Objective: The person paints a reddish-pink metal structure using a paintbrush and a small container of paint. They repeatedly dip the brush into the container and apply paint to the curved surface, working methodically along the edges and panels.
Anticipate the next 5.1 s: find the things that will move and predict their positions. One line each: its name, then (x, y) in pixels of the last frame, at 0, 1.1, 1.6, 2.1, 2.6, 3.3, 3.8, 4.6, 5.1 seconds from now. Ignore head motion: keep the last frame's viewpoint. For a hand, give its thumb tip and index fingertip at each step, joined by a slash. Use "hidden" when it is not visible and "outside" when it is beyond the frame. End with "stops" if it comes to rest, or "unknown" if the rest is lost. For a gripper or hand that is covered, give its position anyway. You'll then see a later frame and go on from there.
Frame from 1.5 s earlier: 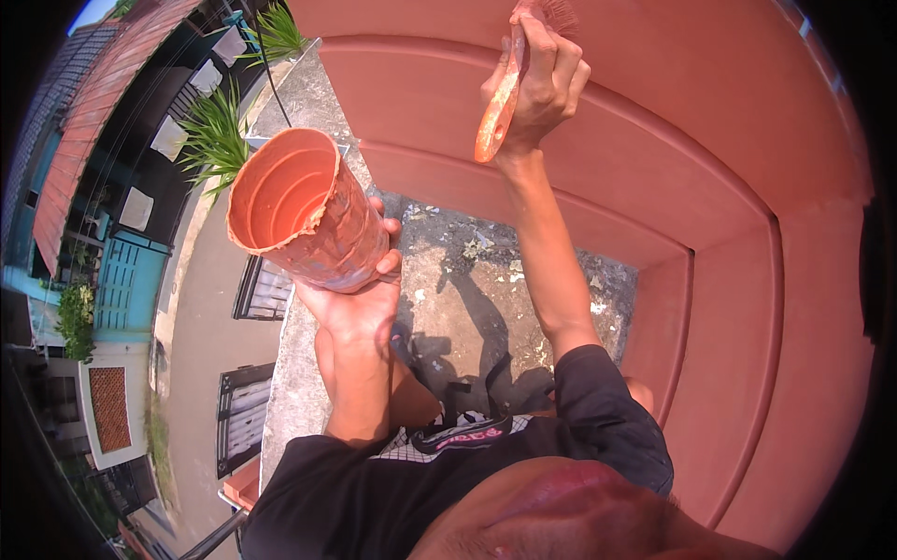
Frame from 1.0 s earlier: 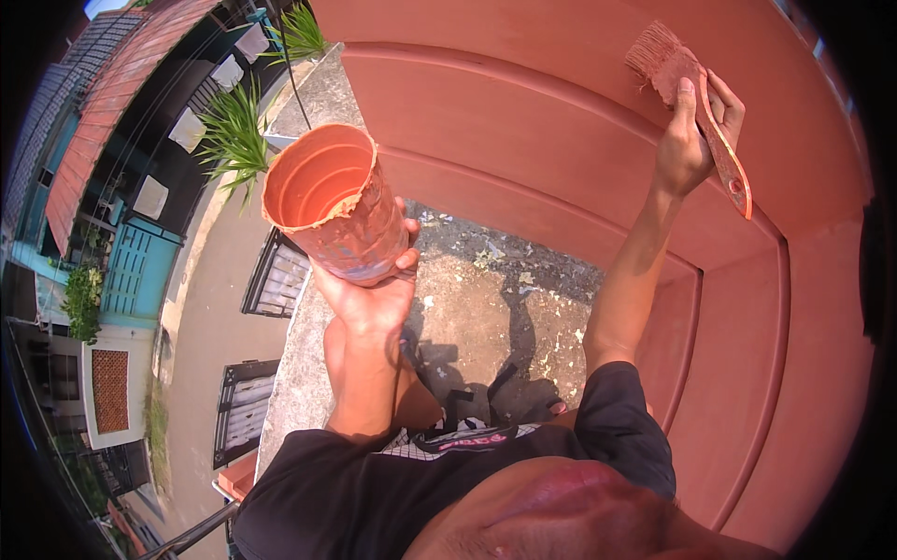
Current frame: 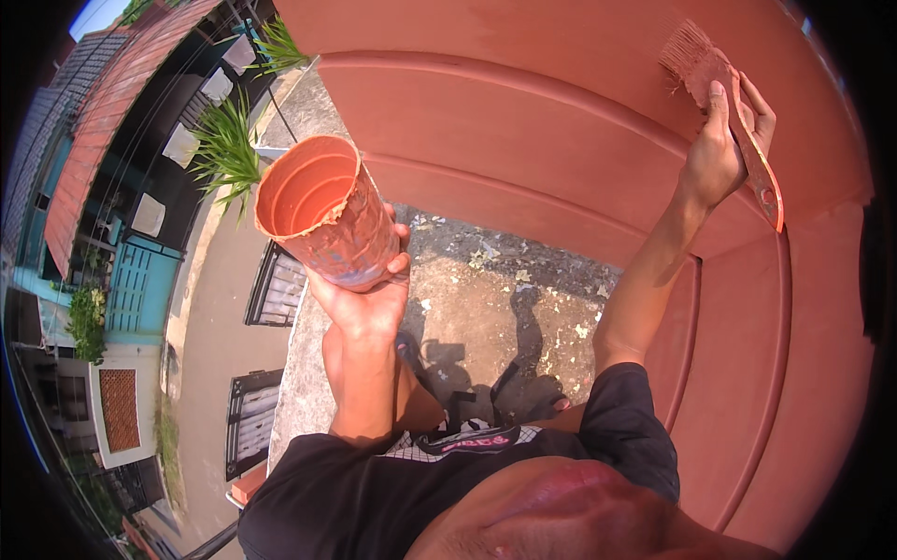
plastic paint cup: (328, 214) (335, 213) (368, 199) (343, 207) (346, 201) (350, 203) (347, 206) (348, 211) (335, 214)
wooden-handled paintbrush: (729, 112) (832, 184) outside hidden outside (799, 87) hidden (740, 117) (774, 210)
left hand: (300, 237)/(351, 198) (313, 233)/(354, 198) (334, 219)/(387, 187) (317, 226)/(361, 192) (312, 223)/(369, 190) (322, 222)/(376, 188) (322, 223)/(372, 190) (323, 228)/(375, 193) (327, 234)/(371, 192)
right hand: (716, 80)/(727, 78) (823, 145)/(830, 144) outside unknown

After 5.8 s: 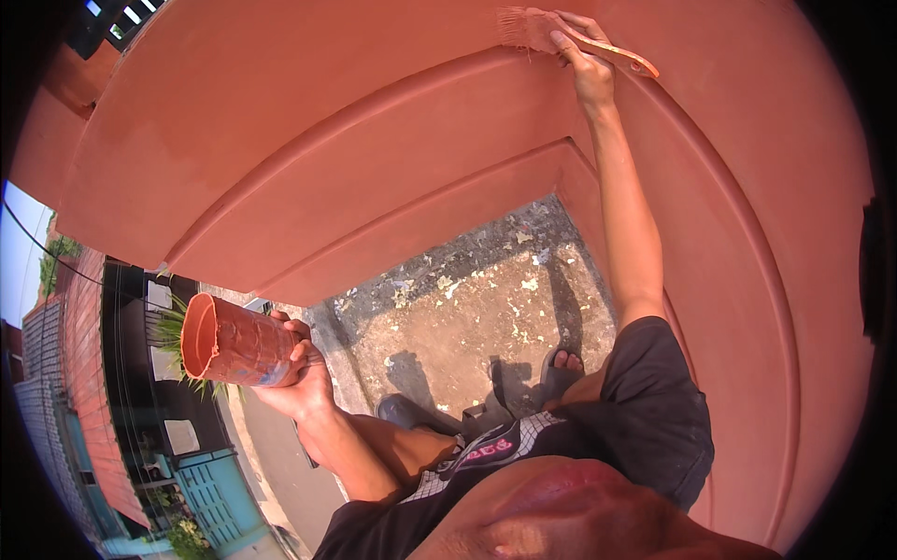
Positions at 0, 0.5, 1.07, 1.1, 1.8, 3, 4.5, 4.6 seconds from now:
plastic paint cup: (240, 343) (236, 348) (241, 346) (241, 345) (254, 329) (359, 275) (351, 281) (351, 281)
wooden-handled paintbrush: (572, 39) (585, 63) (616, 63) (614, 61) (366, 125) (329, 206) (325, 277) (327, 275)
left hand: (242, 356)/(254, 316) (239, 360)/(247, 322) (242, 359)/(255, 320) (241, 360)/(255, 320) (244, 350)/(264, 307) (322, 298)/(352, 270) (311, 302)/(340, 267) (310, 301)/(341, 267)
right hand: (552, 32)/(555, 17) (575, 46)/(584, 38) (595, 43)/(604, 36) (603, 43)/(613, 36) (340, 128)/(329, 102) (319, 231)/(326, 209) (337, 296)/(320, 273) (342, 293)/(327, 271)

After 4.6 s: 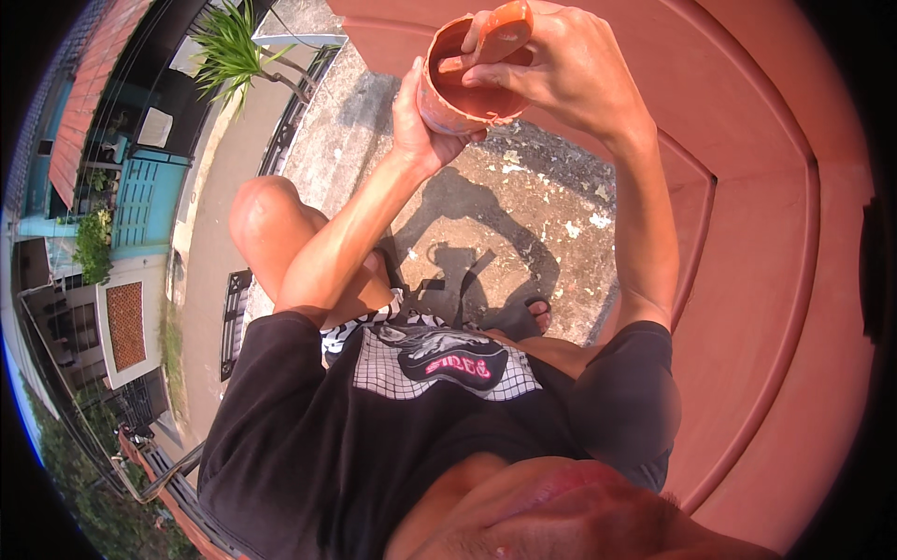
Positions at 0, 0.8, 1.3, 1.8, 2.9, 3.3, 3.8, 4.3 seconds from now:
plastic paint cup: (471, 77) (477, 69) (469, 53) (474, 52) (469, 54) (463, 50) (439, 30) outside
wooden-handled paintbrush: (484, 45) (523, 37) (542, 14) outside outside outside outside outside
left hand: (412, 58)/(473, 57) (407, 53)/(483, 56) (394, 46)/(472, 46) (397, 49)/(466, 51) (395, 52)/(454, 50) (394, 56)/(454, 49) (358, 33)/(423, 26) (315, 28)/(389, 2)
right hand: (480, 74)/(487, 41) (500, 51)/(508, 42) (507, 17)/(524, 6) outside outside outside outside outside

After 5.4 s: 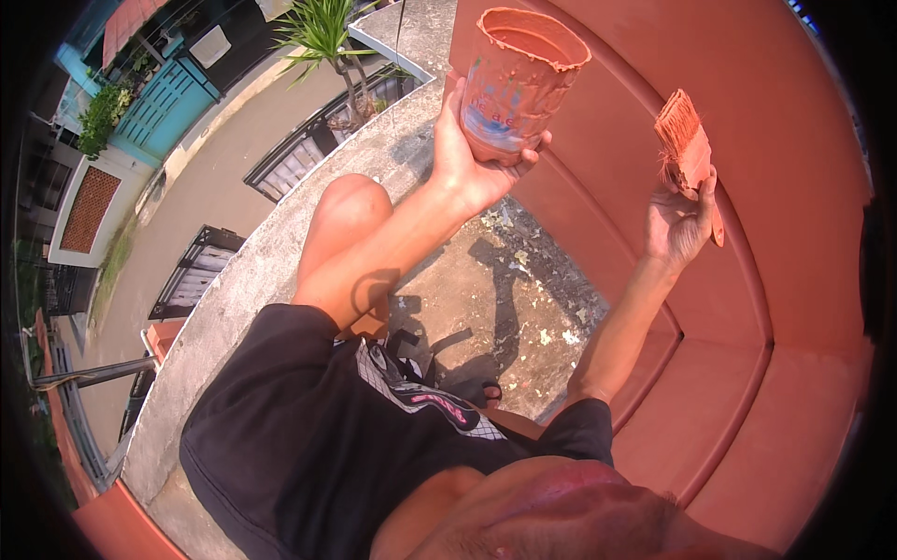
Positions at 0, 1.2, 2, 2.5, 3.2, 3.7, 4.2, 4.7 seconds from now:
plastic paint cup: (520, 87) (435, 69) (426, 75) (399, 71) (393, 72) (369, 64) (355, 61) (368, 62)
wooden-handled paintbrush: (690, 157) outside outside outside outside outside hidden hidden
left hand: (456, 80)/(518, 91) (388, 71)/(445, 67) (379, 77)/(433, 71) (358, 78)/(413, 66) (356, 79)/(410, 64) (334, 74)/(384, 58) (319, 75)/(367, 54) (323, 74)/(378, 57)
right hand: (715, 186)/(712, 169) outside unknown

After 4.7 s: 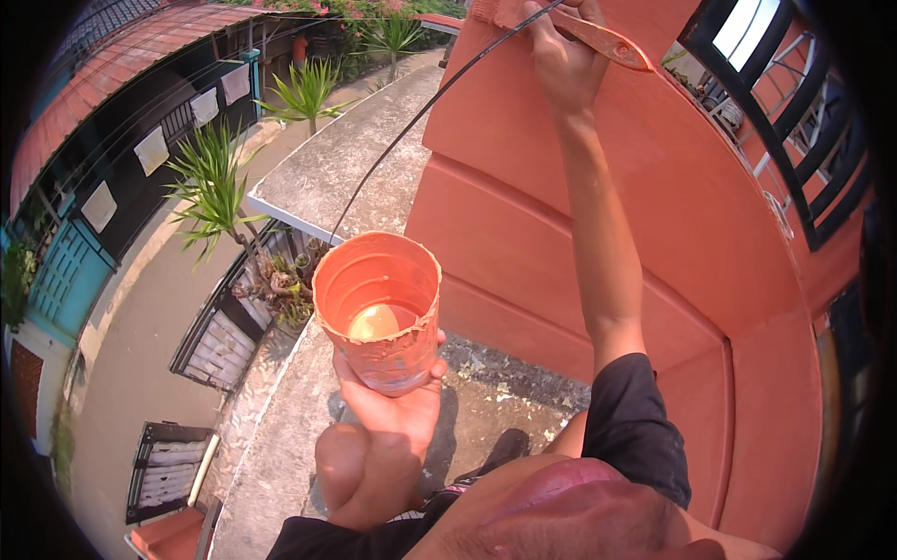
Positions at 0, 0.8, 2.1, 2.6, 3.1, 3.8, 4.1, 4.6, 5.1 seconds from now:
plastic paint cup: (380, 312) (357, 318) (367, 322) (362, 324) (360, 325) (357, 325) (379, 325) (395, 324) (410, 327)
wooden-handled paintbrush: (554, 21) (553, 44) (534, 37) (538, 73) (507, 80) (537, 24) (623, 72) (551, 58) (641, 100)
left hand: (333, 336)/(385, 303) (308, 345)/(360, 307) (318, 348)/(371, 312) (314, 353)/(368, 314) (315, 352)/(367, 314) (318, 352)/(366, 315) (336, 349)/(387, 316) (353, 352)/(402, 318) (364, 350)/(414, 316)
right hand: (532, 5)/(540, 3) (535, 32)/(540, 29) (513, 16)/(522, 12) (521, 62)/(527, 58) (485, 67)/(493, 66) (518, 8)/(525, 1) (618, 63)/(621, 57) (556, 38)/(574, 27) (632, 79)/(639, 74)

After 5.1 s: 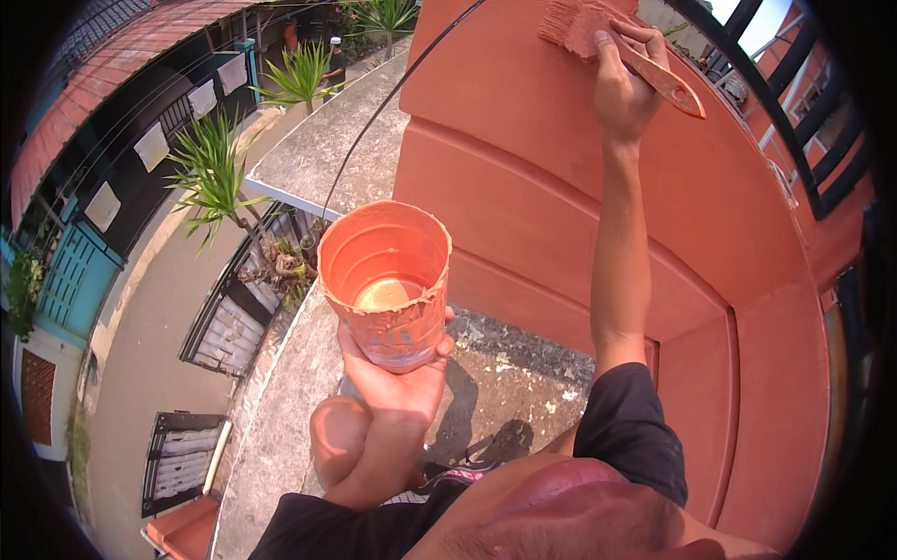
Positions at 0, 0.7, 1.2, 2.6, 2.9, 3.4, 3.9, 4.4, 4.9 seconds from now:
plastic paint cup: (387, 286) (381, 286) (382, 287) (406, 294) (402, 290) (370, 292) (375, 294) (359, 291) (361, 293)
wooden-handled paintbrush: (614, 48) outside (724, 161) (568, 82) (717, 152) (557, 84) (593, 71) (519, 58) (542, 28)
left hand: (342, 310)/(392, 275) (340, 310)/(389, 277) (348, 310)/(393, 274) (376, 317)/(417, 285) (369, 312)/(412, 279) (335, 317)/(382, 279) (334, 316)/(385, 283) (309, 314)/(367, 279) (307, 316)/(364, 283)
right hand: (602, 27)/(609, 22) outside (712, 133)/(724, 130) (581, 63)/(581, 42) (714, 134)/(723, 129) (560, 73)/(556, 59) (576, 56)/(585, 46) (518, 46)/(512, 33) (516, 14)/(522, 6)

